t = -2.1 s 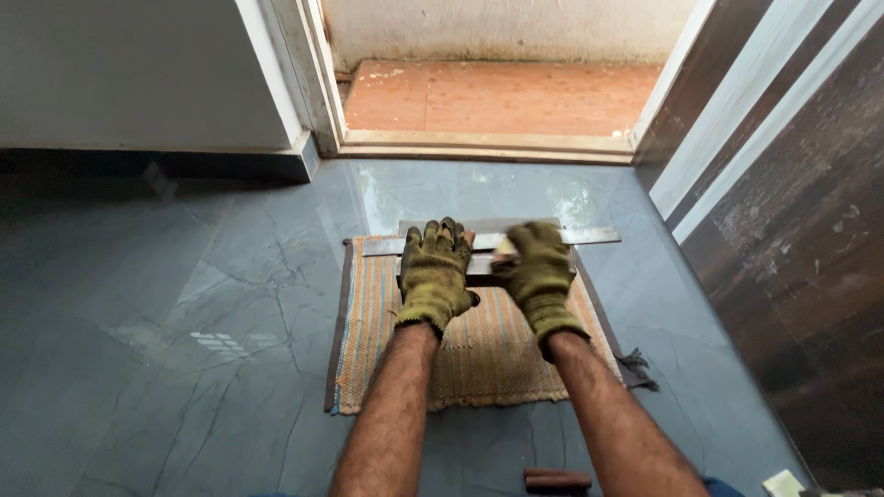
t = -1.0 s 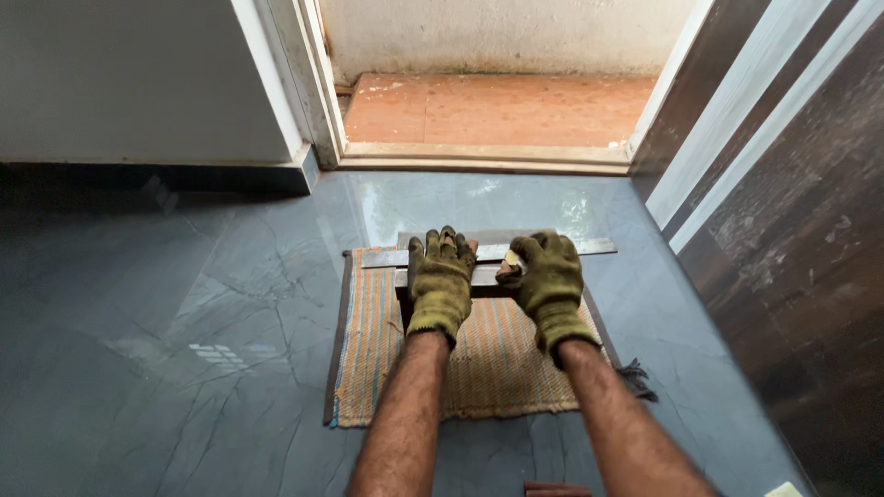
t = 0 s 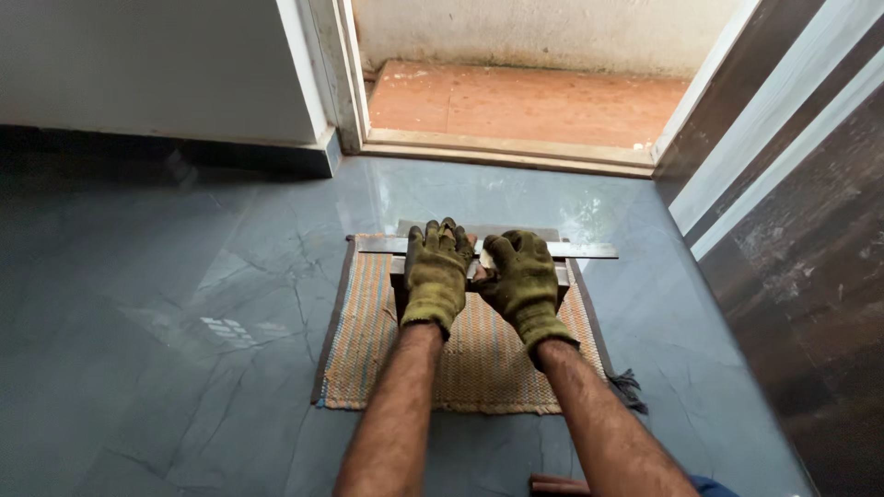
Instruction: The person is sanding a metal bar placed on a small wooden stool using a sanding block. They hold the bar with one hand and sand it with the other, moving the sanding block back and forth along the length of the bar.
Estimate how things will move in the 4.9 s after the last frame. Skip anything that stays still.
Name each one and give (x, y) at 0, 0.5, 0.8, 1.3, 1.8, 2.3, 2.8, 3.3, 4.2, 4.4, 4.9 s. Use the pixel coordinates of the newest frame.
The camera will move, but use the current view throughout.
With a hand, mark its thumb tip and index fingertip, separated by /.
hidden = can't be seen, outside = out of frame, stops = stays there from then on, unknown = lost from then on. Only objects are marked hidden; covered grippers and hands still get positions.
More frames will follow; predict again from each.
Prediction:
flat metal bar: (486, 247) (486, 247) (494, 232) (499, 205) (505, 176) (500, 162) (505, 152) (511, 145) stops
pale yellow sanding block: (488, 258) (487, 260) (494, 242) (500, 216) (509, 183) (503, 170) (508, 163) (515, 153) (514, 156) (520, 154) (523, 152)
left hand: (447, 270)/(473, 229) (443, 264)/(472, 233) (462, 247)/(480, 215) (473, 227)/(486, 194) (473, 192)/(482, 163) (477, 182)/(485, 161) (472, 168)/(493, 139) (489, 164)/(498, 132) (485, 166)/(499, 134) (481, 170)/(494, 139) (472, 164)/(496, 136)
right hand: (485, 271)/(492, 243) (481, 270)/(493, 243) (487, 253)/(499, 226) (491, 229)/(504, 203) (493, 203)/(512, 171) (492, 180)/(506, 155) (504, 172)/(514, 149) (507, 164)/(518, 137) (505, 168)/(518, 144) (515, 160)/(515, 142) (514, 162)/(528, 144)

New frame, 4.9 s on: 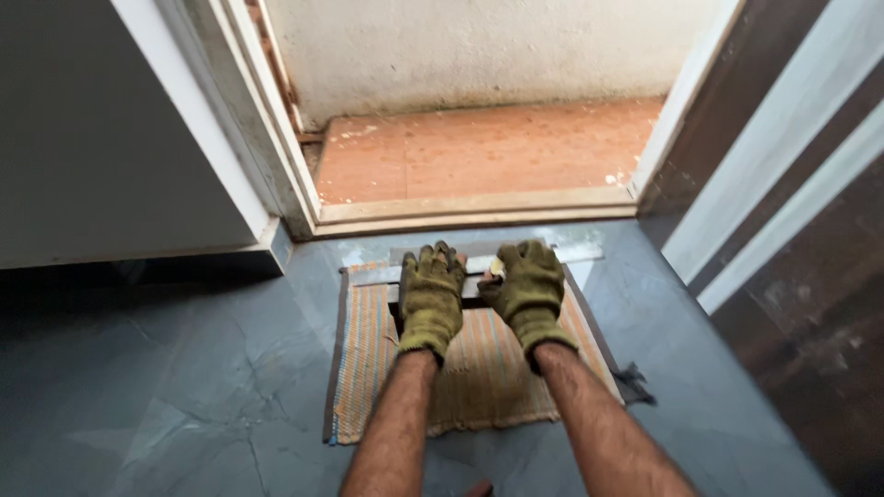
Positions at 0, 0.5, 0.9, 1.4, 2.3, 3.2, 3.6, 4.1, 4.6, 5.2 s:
flat metal bar: (478, 265) (497, 276) (509, 282) (501, 262) stops
pale yellow sanding block: (497, 268) (523, 286) (530, 289) (522, 268) stops
reddish-brown roll: (478, 490) (478, 490) (478, 490) (478, 490) (478, 490) outside (456, 472) (455, 427) (453, 384) (457, 385)
left hand: (437, 291)/(463, 250) (468, 286)/(467, 271) (463, 298)/(484, 257) (468, 284)/(487, 251) (467, 285)/(489, 247) (477, 461)/(468, 457) (504, 288)/(466, 297) (481, 300)/(473, 319) (519, 327)/(474, 315) (433, 283)/(454, 244)
right hand: (488, 281)/(502, 258) (513, 297)/(520, 267) (516, 298)/(526, 261) (518, 279)/(527, 255) (520, 282)/(525, 251) (514, 277)/(523, 249) (512, 282)/(524, 254) (517, 282)/(521, 251) (515, 280)/(522, 252) (509, 269)/(510, 251)

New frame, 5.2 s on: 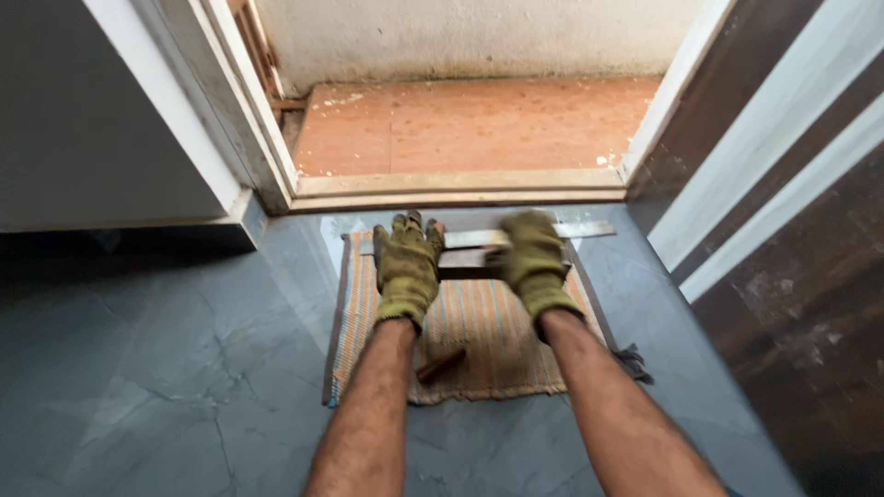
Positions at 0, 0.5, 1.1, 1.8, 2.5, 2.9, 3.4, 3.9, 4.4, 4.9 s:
pale yellow sanding block: (500, 242) (527, 233) (537, 244) (540, 239) (500, 239) (555, 238) (487, 244) (445, 253) (497, 239) (550, 234)
left hand: (414, 260)/(436, 219) (427, 261)/(440, 220) (415, 266)/(435, 217) (424, 274)/(433, 221) (428, 275)/(437, 219) (417, 273)/(438, 216) (425, 273)/(430, 222) (438, 259)/(438, 213) (424, 272)/(434, 220) (422, 270)/(436, 215)
right hand: (492, 244)/(493, 225) (521, 245)/(527, 223) (523, 256)/(531, 236) (534, 249)/(547, 241) (492, 257)/(503, 241) (546, 249)/(557, 232) (484, 258)/(484, 233) (449, 271)/(451, 247) (489, 247)/(503, 219) (542, 245)/(557, 222)

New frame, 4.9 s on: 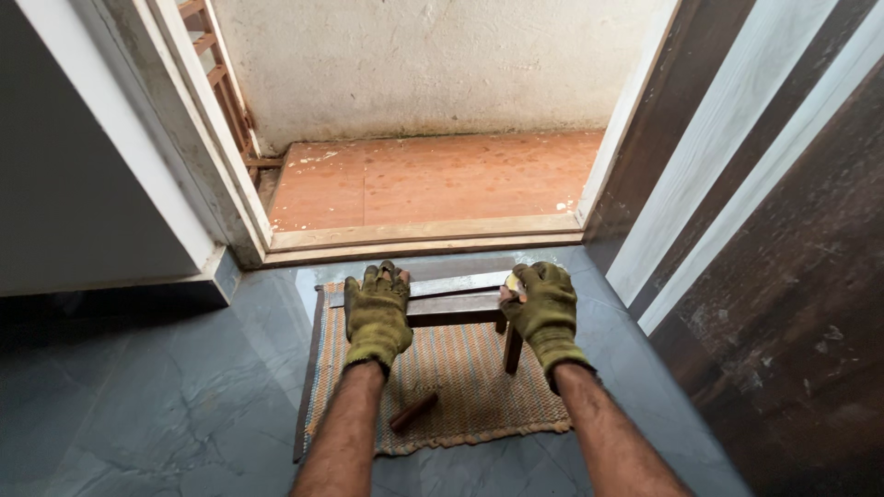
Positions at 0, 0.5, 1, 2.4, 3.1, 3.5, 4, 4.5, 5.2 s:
pale yellow sanding block: (512, 282) (456, 292) (460, 297) (470, 303) (532, 287) (424, 304) (426, 309) (472, 300) (458, 312)
left hand: (392, 322)/(404, 269) (400, 321)/(405, 268) (386, 306)/(408, 264) (428, 302)/(405, 264) (432, 285)/(406, 264) (421, 308)/(414, 269) (418, 277)/(409, 267) (351, 273)/(345, 296) (354, 266)/(345, 287)
right hand: (505, 292)/(518, 270) (457, 300)/(462, 275) (459, 305)/(467, 281) (471, 312)/(473, 282) (535, 288)/(534, 271) (425, 317)/(429, 292) (436, 313)/(439, 287) (467, 299)/(476, 282) (450, 313)/(458, 292)

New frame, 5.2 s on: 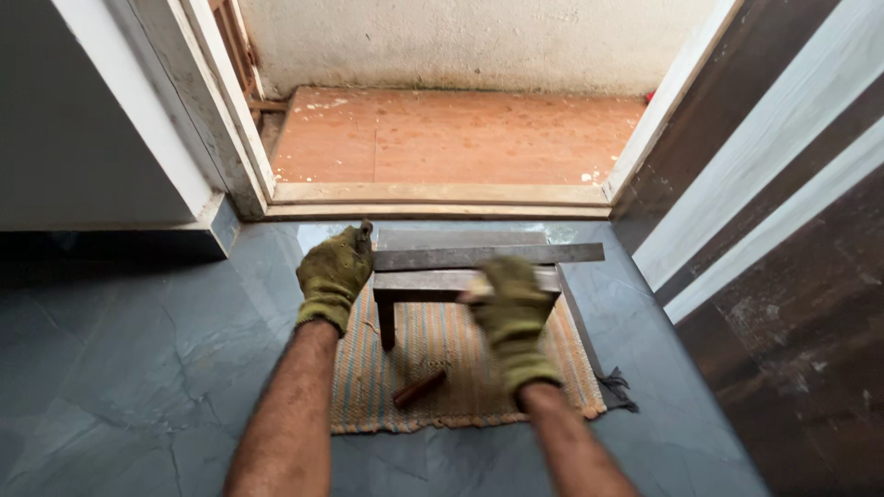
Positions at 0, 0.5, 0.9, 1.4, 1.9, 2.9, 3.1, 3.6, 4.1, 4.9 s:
flat metal bar: (470, 257) (434, 265) (416, 265) (417, 264) (408, 262) stops
pale yellow sanding block: (478, 284) (604, 262) (516, 270) (518, 271) (523, 262) (497, 271) (508, 274) (501, 277) (495, 280) (487, 285)
left hand: (367, 226)/(356, 248) (333, 241)/(317, 248) (405, 247)/(375, 226) (387, 246)/(376, 233) (406, 244)/(374, 230) (437, 258)/(413, 237) (436, 255)/(412, 235) (434, 253)/(412, 236) stops
right hand: (469, 285)/(480, 263) (597, 259)/(606, 244) (517, 275)/(520, 256) (510, 277)/(520, 256) (511, 271)/(525, 244) (500, 280)/(507, 258) (499, 285)/(508, 260) (502, 279)/(512, 257) (502, 276)/(502, 260) (483, 290)/(491, 269)

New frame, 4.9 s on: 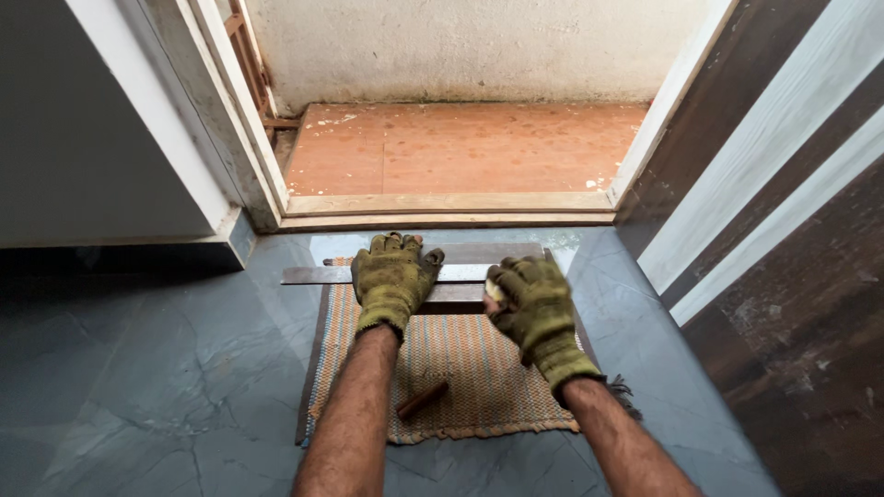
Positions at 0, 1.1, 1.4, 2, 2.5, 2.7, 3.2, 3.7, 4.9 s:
flat metal bar: (416, 273) (421, 274) (423, 275) (422, 276) (424, 278) (425, 277) (422, 277) (422, 273) (398, 279)
pale yellow sanding block: (493, 289) (485, 292) (467, 290) (462, 287) (460, 293) (466, 291) (503, 290) (522, 291) (507, 285)
left hand: (439, 255)/(415, 243) (444, 259)/(420, 243) (440, 254)/(421, 241) (437, 253)/(420, 238) (437, 256)/(421, 242) (439, 256)/(421, 242) (438, 254)/(420, 241) (453, 260)/(428, 256) (471, 276)/(431, 238)
right hand: (488, 294)/(496, 274) (481, 297)/(490, 277) (473, 296)/(471, 274) (462, 287)/(467, 271) (470, 287)/(466, 264) (471, 294)/(471, 274) (498, 288)/(501, 277) (511, 292)/(518, 278) (495, 285)/(511, 264)

